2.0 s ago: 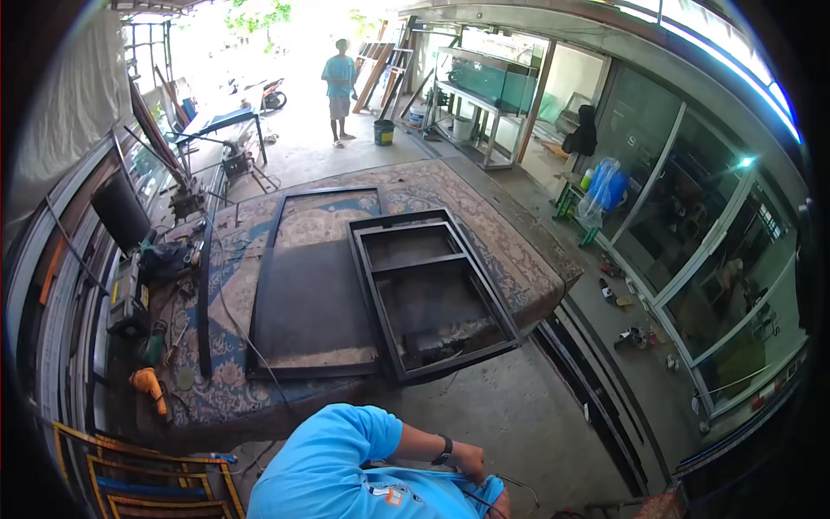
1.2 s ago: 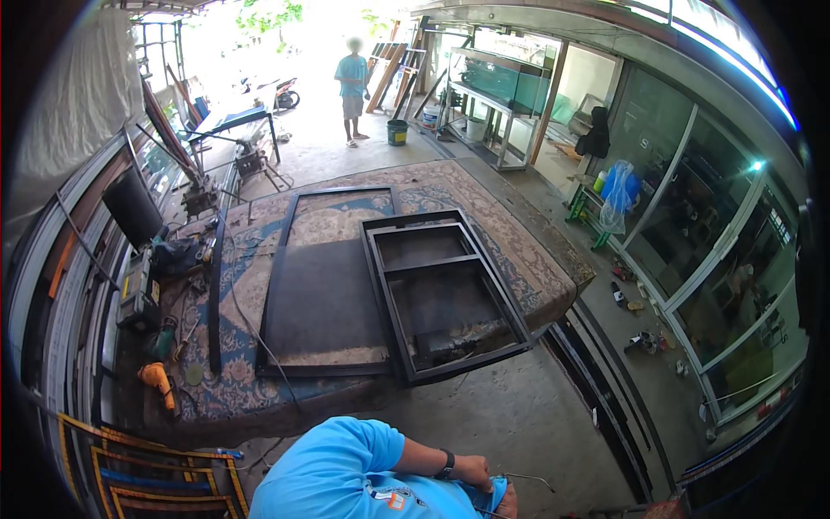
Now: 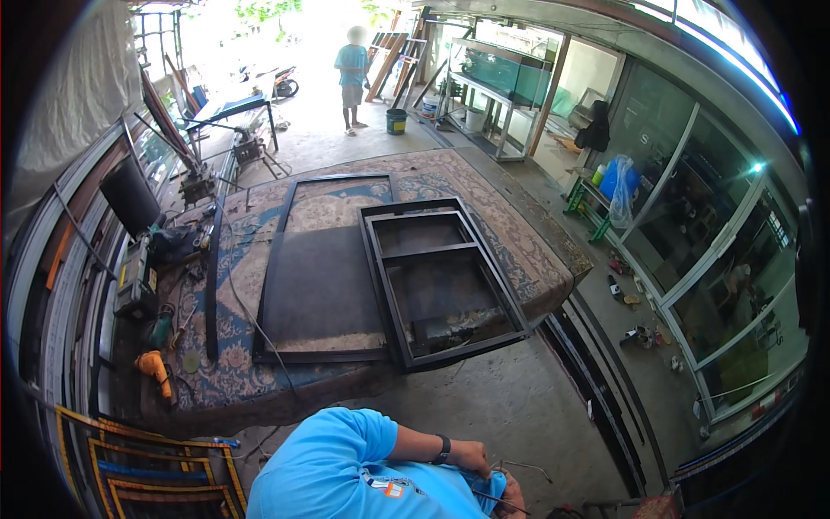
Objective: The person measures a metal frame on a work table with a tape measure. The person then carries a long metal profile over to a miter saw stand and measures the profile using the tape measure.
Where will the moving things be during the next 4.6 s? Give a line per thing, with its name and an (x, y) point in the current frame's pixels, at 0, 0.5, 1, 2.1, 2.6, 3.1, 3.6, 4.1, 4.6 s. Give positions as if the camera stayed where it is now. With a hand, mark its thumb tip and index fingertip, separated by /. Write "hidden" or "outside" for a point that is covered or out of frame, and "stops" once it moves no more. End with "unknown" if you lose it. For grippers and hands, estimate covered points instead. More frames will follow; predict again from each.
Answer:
dark-rimmed eyeglasses: (494, 480) (494, 461) (475, 454) (573, 432) (574, 447) (665, 504) hidden hidden hidden
left hand: (489, 476)/(480, 475) (501, 454)/(488, 459) (480, 452)/(471, 461) (502, 437)/(511, 391) (507, 467)/(513, 431) outside outside (605, 481)/(632, 458) (399, 302)/(381, 290)
right hand: (494, 475)/(495, 466) (535, 459)/(541, 444) (510, 444)/(510, 439) (628, 463)/(642, 422) (619, 469)/(637, 440) outside/(692, 505) (705, 492)/(716, 469) (708, 418)/(712, 394) (511, 315)/(516, 309)

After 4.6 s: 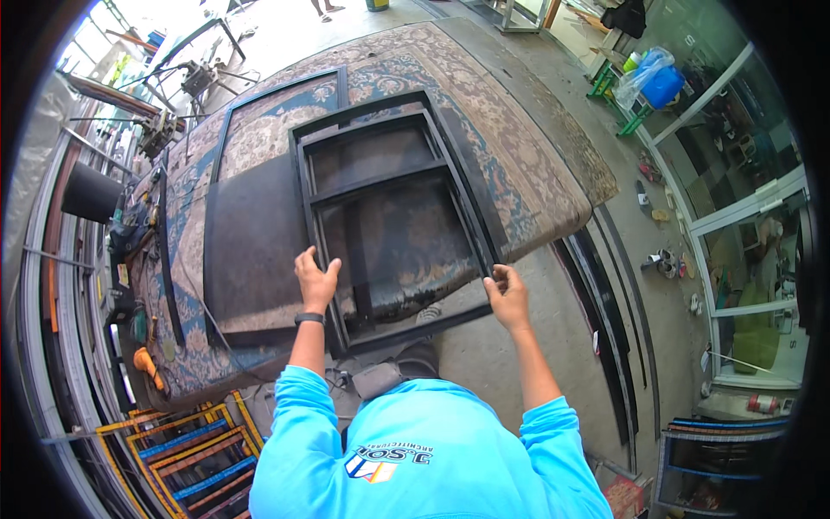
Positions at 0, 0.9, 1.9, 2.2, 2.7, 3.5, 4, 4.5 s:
right hand: (486, 278)/(496, 267) (473, 244)/(482, 236) stops

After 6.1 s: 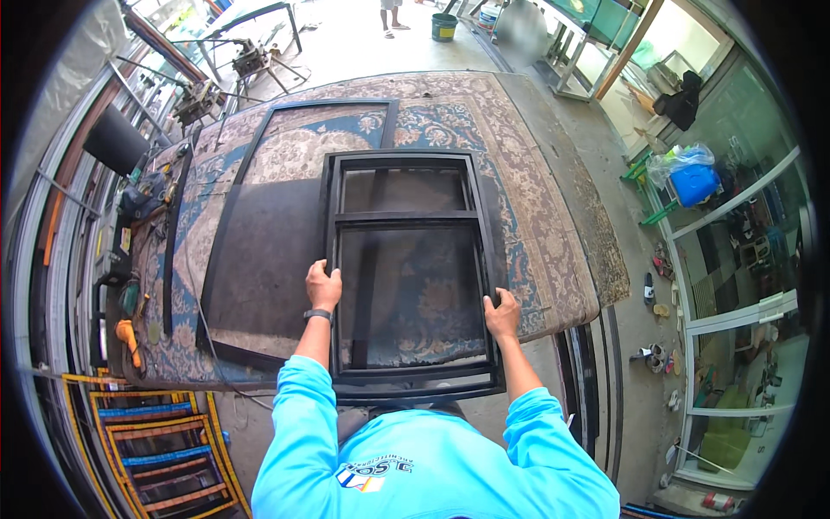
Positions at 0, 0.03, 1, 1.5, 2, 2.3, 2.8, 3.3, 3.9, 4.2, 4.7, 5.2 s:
left hand: (335, 271)/(324, 263) (336, 270)/(325, 262) (458, 329)/(462, 291) (458, 382)/(486, 365) (465, 272)/(482, 243) (429, 139)/(415, 105) (341, 293)/(316, 268) (341, 293)/(316, 268) (345, 289)/(323, 265) (417, 367)/(411, 341) (434, 355)/(419, 324) (421, 375)/(420, 349)
right hand: (488, 298)/(497, 291) (488, 296)/(497, 290) (421, 353)/(422, 324) (449, 234)/(473, 222) (412, 303)/(397, 277) (445, 201)/(451, 156) (472, 331)/(497, 308) (476, 330)/(499, 306) (485, 348)/(510, 334) (464, 477)/(474, 475) outside outside

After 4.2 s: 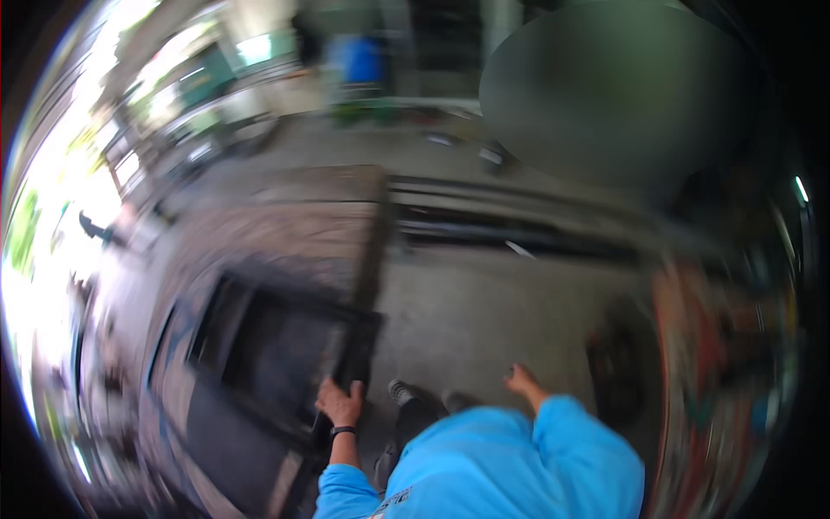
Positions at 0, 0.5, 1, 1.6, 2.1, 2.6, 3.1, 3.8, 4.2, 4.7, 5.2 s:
tape measure with yellow blade: hidden hidden (715, 383) hidden hidden hidden (690, 355) (587, 400) (543, 390) (470, 351) (304, 443)
left hand: (351, 383)/(329, 378) (345, 365)/(318, 365) (356, 382)/(333, 373) (545, 455)/(538, 445) (527, 503)/(515, 505) (544, 512)/(537, 511) (562, 493)/(560, 492) (496, 485)/(496, 482) (485, 482)/(486, 479) (490, 500)/(492, 499) (308, 445)/(319, 430)
right hand: (504, 377)/(509, 366) (542, 475)/(547, 474) (553, 492)/(561, 487) (702, 394)/(708, 387) (696, 348)/(707, 343) (714, 359)/(727, 348) (680, 358)/(693, 338) (584, 405)/(587, 372) (546, 397)/(539, 363) (475, 363)/(467, 329) (324, 440)/(304, 426)

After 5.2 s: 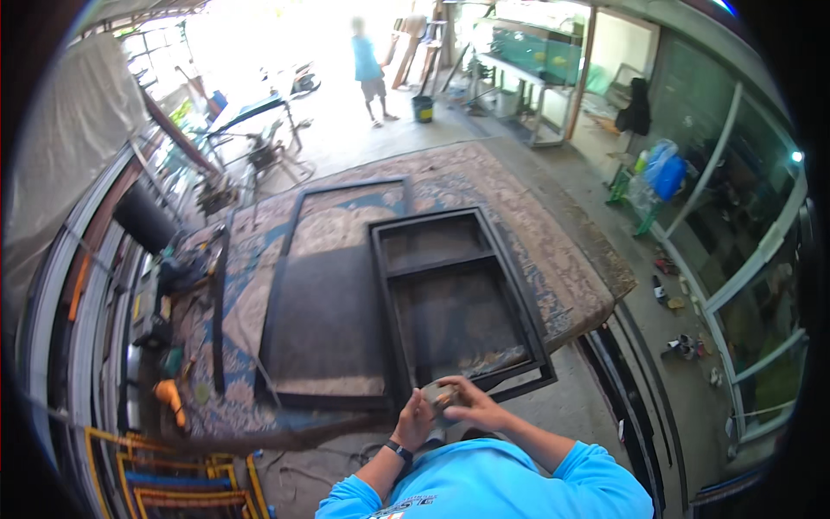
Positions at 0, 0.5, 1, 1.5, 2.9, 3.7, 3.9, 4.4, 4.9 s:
tape measure with yellow blade: (440, 398) (405, 379) (390, 382) (393, 390) (396, 391) (396, 388) (397, 389) (358, 284) (383, 326)
left hand: (419, 394)/(436, 392) (384, 366)/(407, 361) (373, 364)/(393, 366) (394, 365)/(398, 368) (397, 365)/(397, 366) (398, 365)/(397, 365) (398, 365)/(397, 366) (359, 286)/(365, 266) (377, 306)/(387, 290)
right hand: (450, 410)/(443, 383) (495, 157)/(504, 139) (455, 127)/(452, 79) (448, 183)/(449, 150) (444, 212)/(448, 183) (396, 181)/(420, 145) (410, 165)/(424, 150) (469, 167)/(428, 180) (497, 174)/(459, 182)

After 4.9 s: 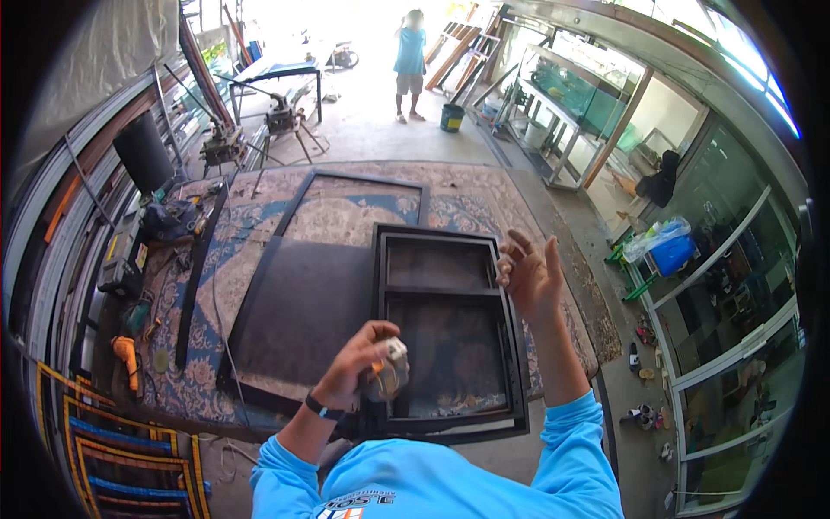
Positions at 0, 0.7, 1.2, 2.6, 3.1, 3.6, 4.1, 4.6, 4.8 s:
tape measure with yellow blade: (386, 368) (390, 321) (390, 381) (405, 425) (334, 409) (304, 406) (303, 405) (299, 452) (300, 451)
left hand: (388, 349)/(397, 327) (397, 316)/(399, 278) (390, 367)/(396, 355) (415, 411)/(407, 403) (348, 420)/(343, 399) (312, 410)/(310, 407) (312, 407)/(311, 405) (308, 431)/(310, 434) (307, 432)/(311, 433)
right hand: (552, 236)/(506, 230) (506, 260)/(474, 262) (532, 218)/(543, 179) (441, 411)/(439, 404) (458, 420)/(464, 413) (516, 402)/(516, 398) (520, 397)/(528, 389) (442, 429)/(449, 414) (442, 437)/(449, 414)

